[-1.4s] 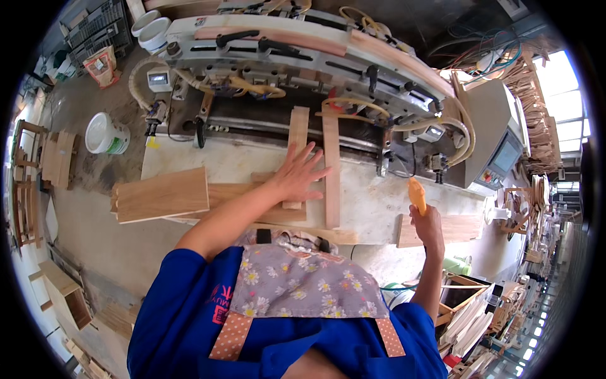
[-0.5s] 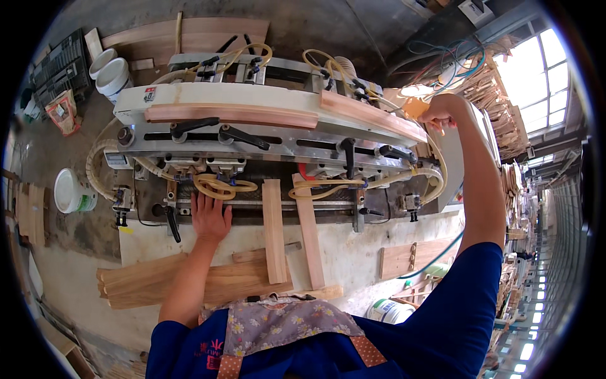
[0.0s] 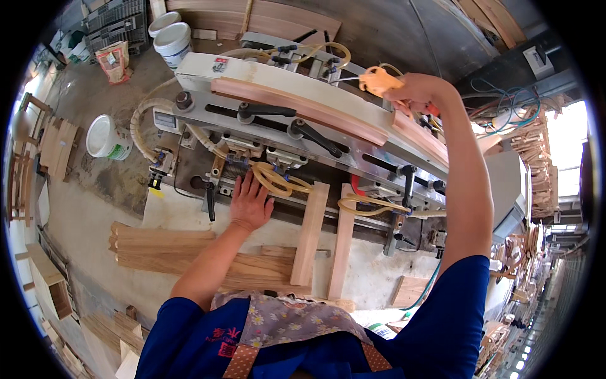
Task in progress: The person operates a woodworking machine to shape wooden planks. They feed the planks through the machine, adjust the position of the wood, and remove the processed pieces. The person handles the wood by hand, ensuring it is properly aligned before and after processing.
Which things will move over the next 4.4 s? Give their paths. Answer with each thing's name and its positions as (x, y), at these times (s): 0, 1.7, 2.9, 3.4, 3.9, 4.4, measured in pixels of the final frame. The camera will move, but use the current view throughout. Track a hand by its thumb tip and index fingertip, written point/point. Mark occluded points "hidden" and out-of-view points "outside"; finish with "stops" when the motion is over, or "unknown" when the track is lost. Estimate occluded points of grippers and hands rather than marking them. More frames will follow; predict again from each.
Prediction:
orange air blow gun: (381, 82) (466, 209) (467, 235) stops
short wide plank with notched end: (163, 248) (163, 248) (236, 198) (348, 60) (333, 24) (334, 35)
left hand: (270, 199)/(268, 177) (181, 215)/(176, 203) (217, 242)/(167, 203) (354, 25)/outside (318, 33)/(318, 19) (308, 51)/(310, 42)
right hand: (386, 96)/(406, 109) (470, 211)/(471, 210) (242, 245)/(248, 223) (454, 110)/(479, 39) (348, 33)/(350, 30) (339, 49)/(340, 46)

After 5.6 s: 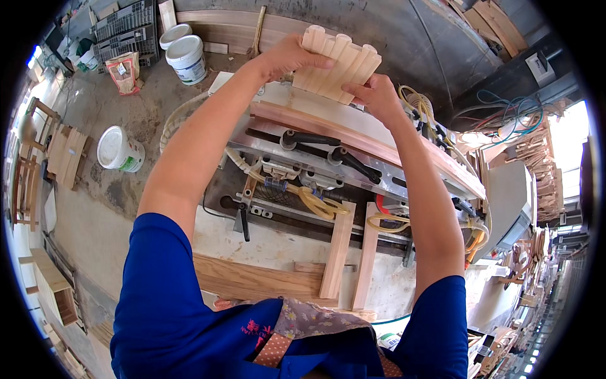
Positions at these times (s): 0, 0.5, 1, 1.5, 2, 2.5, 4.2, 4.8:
short wide plank with notched end: (333, 66) (334, 67) (333, 66) (332, 65) (333, 65) (331, 65) (327, 67) (352, 71)
reddish wooden strip: (327, 128) (327, 128) (327, 128) (338, 128) (467, 95) (418, 90) (378, 82) (379, 79)
left hand: (334, 61)/(333, 52) (340, 38)/(335, 43) (334, 68)/(330, 57) (334, 68)/(332, 57) (334, 68)/(333, 58) (332, 67)/(330, 58) (335, 57)/(331, 34) (343, 66)/(365, 31)
right hand: (343, 86)/(346, 85) (341, 85)/(345, 86) (358, 103)/(368, 96) (405, 146)/(413, 137) (502, 60)/(513, 36) (436, 81)/(435, 74) (358, 88)/(359, 85) (361, 86)/(362, 84)

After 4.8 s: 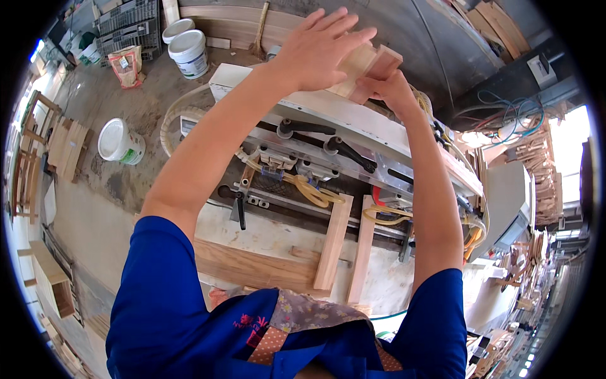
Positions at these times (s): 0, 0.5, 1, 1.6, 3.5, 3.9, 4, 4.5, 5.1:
short wide plank with notched end: (352, 66) (350, 58) (355, 59) (344, 53) outside outside outside (358, 28) (329, 88)
reddish wooden strip: (377, 73) (388, 77) (389, 76) (378, 81) hidden hidden hidden (399, 56) (363, 95)
long wide wooden plank: (235, 264) (235, 264) (235, 264) (235, 264) (235, 264) (235, 264) (235, 264) (235, 264) (223, 250)
wooden-handled chisel: (314, 256) (314, 256) (314, 256) (314, 256) (314, 256) (314, 256) (314, 256) (314, 256) (303, 245)
left hand: (341, 59)/(363, 27) (188, 188)/(192, 191) (190, 183)/(199, 190) (178, 183)/(189, 186) unknown
right hand: (360, 80)/(362, 79) (379, 78)/(380, 69) (382, 76)/(384, 62) (347, 49)/(376, 34) outside outside outside (364, 23)/(382, 2) (304, 253)/(299, 238)

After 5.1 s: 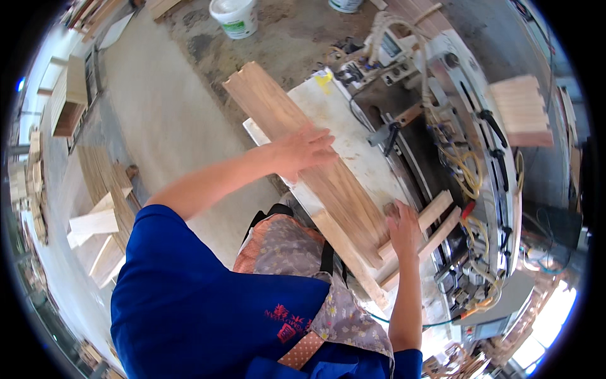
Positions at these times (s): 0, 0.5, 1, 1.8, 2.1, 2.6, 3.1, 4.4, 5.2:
long wide wooden plank: (308, 166) (276, 156) (327, 184) (324, 176) (331, 169) (332, 167) (333, 172) (346, 172) (351, 174)
short narrow wooden strip: (419, 224) (421, 228) (422, 230) (422, 230) (422, 230) (422, 230) (422, 230) (430, 213) (411, 162)
wooden-handled chisel: (392, 211) (405, 212) (408, 229) stops
left hand: (293, 178)/(335, 153) (256, 174)/(288, 135) (287, 199)/(287, 203) (316, 178)/(312, 182) (326, 166)/(321, 172) (335, 158)/(324, 166) (332, 163)/(325, 165) (381, 164)/(398, 149) (384, 168)/(397, 149)
right hand: (390, 218)/(396, 203) (400, 215)/(408, 205) (364, 230)/(352, 211) (359, 186)/(342, 184) (355, 178)/(340, 178) (362, 169)/(348, 172) (359, 172)/(347, 175) (410, 232)/(425, 226) (387, 174)/(415, 158)

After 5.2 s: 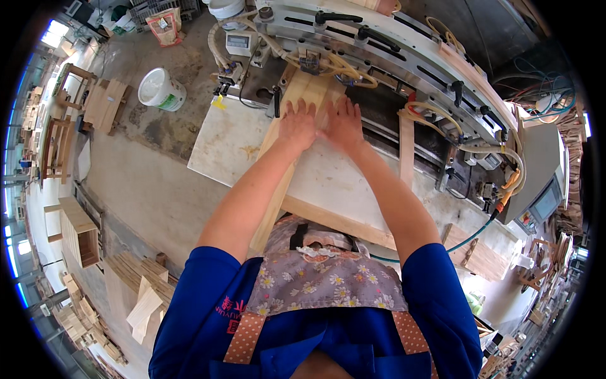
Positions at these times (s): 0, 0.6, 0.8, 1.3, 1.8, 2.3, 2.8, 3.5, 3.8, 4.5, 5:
long wide wooden plank: (286, 152) (284, 153) (284, 155) (277, 158) (283, 155) (301, 155) (298, 159) (310, 157) stops
long narrow wooden strip: (406, 156) (406, 156) (406, 156) (406, 156) (406, 156) (406, 156) (406, 156) (399, 174) (386, 167) (363, 163) (363, 163)
short wide plank with notched end: (489, 262) (489, 262) (489, 262) (489, 262) (489, 262) (489, 262) (484, 264) (496, 273) (527, 276) (541, 118) (507, 51)
left hand: (310, 128)/(310, 105) (307, 124)/(311, 105) (306, 123)/(311, 103) (237, 96)/(245, 102) (220, 91)/(225, 95) (291, 176)/(288, 142) (285, 167)/(287, 139) (382, 190)/(406, 184) (378, 181)/(389, 177) (531, 93)/(548, 90) (493, 48)/(487, 38)
right hand: (319, 131)/(331, 100) (318, 136)/(327, 129) (297, 145)/(292, 153) (296, 144)/(293, 152) (296, 143)/(292, 152) (388, 187)/(388, 175) (459, 257)/(462, 264) (477, 294)/(477, 287) (501, 304)/(504, 292) (565, 149)/(545, 131) (521, 61)/(515, 56)

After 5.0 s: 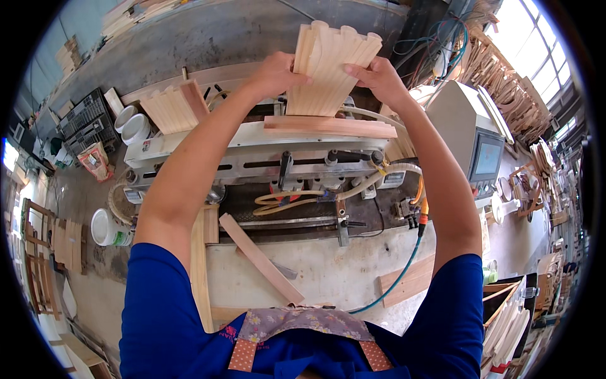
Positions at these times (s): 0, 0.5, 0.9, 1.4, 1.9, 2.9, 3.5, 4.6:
short wide plank with notched end: (329, 70) (327, 92) (331, 93) (331, 93) (332, 95) (331, 95) (330, 95) (319, 91)
reddish wooden strip: (329, 126) (329, 126) (329, 126) (329, 126) (328, 128) (277, 72) (294, 91) (290, 83)
left hand: (311, 82)/(306, 74) (320, 100)/(316, 97) (324, 99)/(317, 95) (323, 101)/(314, 100) (288, 141)/(277, 127) (271, 59)/(278, 39) (303, 113)/(300, 111) (298, 107)/(292, 102)
right hand: (345, 69)/(343, 65) (337, 102)/(339, 103) (342, 101)/(342, 99) (354, 72)/(341, 80) (356, 70)/(341, 79) (357, 70)/(341, 77) (356, 70)/(339, 77) (425, 234)/(422, 231)

